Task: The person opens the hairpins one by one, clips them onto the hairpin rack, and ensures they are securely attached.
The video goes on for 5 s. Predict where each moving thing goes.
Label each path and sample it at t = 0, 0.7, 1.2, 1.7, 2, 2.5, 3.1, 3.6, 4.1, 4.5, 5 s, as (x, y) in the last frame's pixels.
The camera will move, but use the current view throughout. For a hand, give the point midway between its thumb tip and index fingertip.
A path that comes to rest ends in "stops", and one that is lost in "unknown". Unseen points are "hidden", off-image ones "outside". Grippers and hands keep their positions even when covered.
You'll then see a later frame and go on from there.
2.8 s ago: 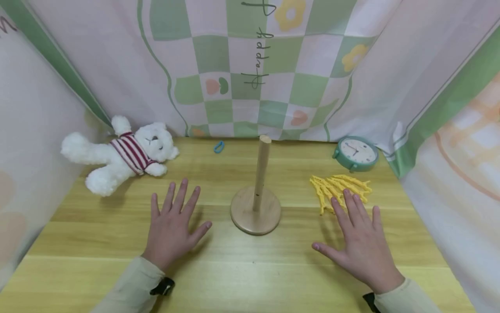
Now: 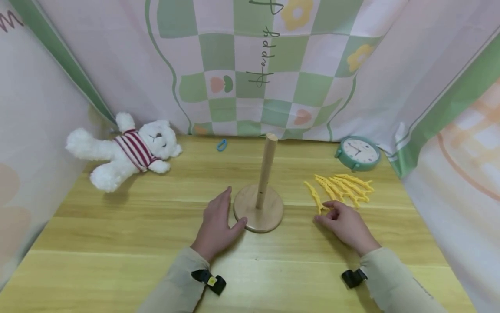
yellow hair clip: (316, 197) (309, 202) (309, 208) (300, 207) (293, 208) (279, 204) (270, 198) (263, 197) stops
left hand: (249, 202) (260, 205) stops
right hand: (329, 211) (328, 215) (333, 215) (321, 221) (312, 225) (299, 223) (292, 214) (286, 210) (287, 210) (288, 210) (294, 207)

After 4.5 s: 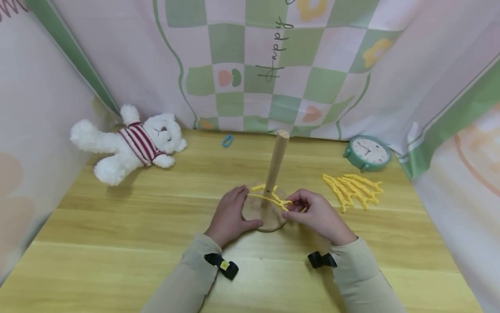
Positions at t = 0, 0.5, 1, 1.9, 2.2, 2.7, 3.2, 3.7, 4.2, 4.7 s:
yellow hair clip: (337, 190) (337, 190) (337, 190) (337, 190) (339, 190) (331, 193) (320, 191) (318, 188) (309, 182) (294, 191)
right hand: (295, 210) (301, 207) (322, 200) (346, 199) (353, 202) (343, 206) (336, 207) (339, 198) (332, 192) (319, 201)

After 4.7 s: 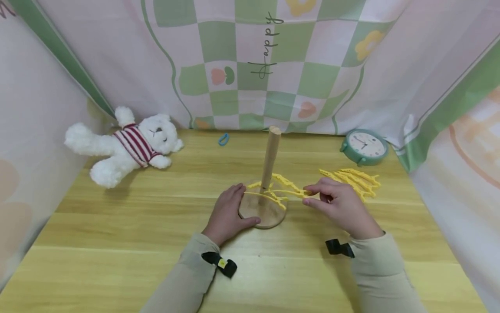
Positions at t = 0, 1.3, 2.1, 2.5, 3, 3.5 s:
yellow hair clip: (287, 187) (271, 191) stops
right hand: (314, 197) (296, 199) (296, 199) (295, 202) (294, 204) (299, 202)

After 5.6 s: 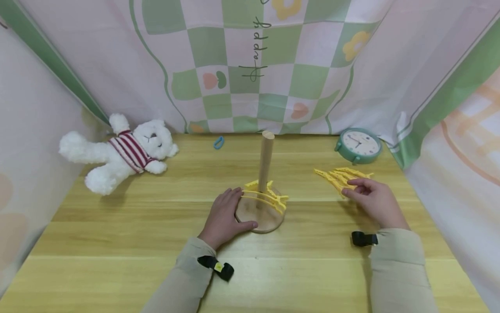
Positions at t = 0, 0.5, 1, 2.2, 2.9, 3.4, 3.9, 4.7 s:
yellow hair clip: (332, 181) (328, 180) (315, 183) (302, 179) (283, 183) (272, 183) (269, 184) (267, 186)
right hand: (355, 188) (347, 191) (335, 195) (328, 186) (312, 192) (298, 193) stops

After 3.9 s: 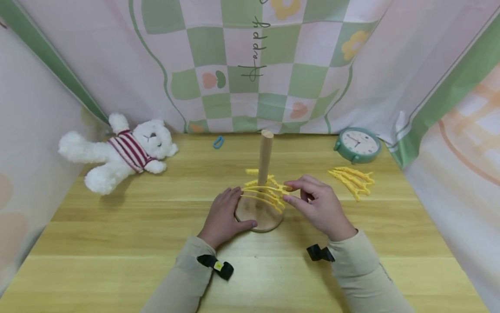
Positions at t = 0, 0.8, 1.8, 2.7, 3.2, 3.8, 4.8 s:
yellow hair clip: (346, 183) (346, 183) (346, 183) (346, 183) (346, 183) (346, 183) (333, 179)
right hand: (294, 193) (293, 193) (292, 196) (323, 182) (346, 181) (339, 186) (349, 187)

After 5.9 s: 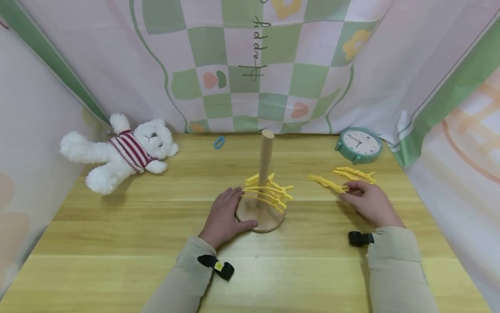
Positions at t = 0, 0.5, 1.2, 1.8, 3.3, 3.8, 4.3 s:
yellow hair clip: (328, 183) (318, 174) (309, 174) (297, 178) (276, 181) (274, 181) (273, 184)
right hand: (351, 190) (345, 183) (337, 187) (328, 190) (303, 194) (300, 195) (298, 195)

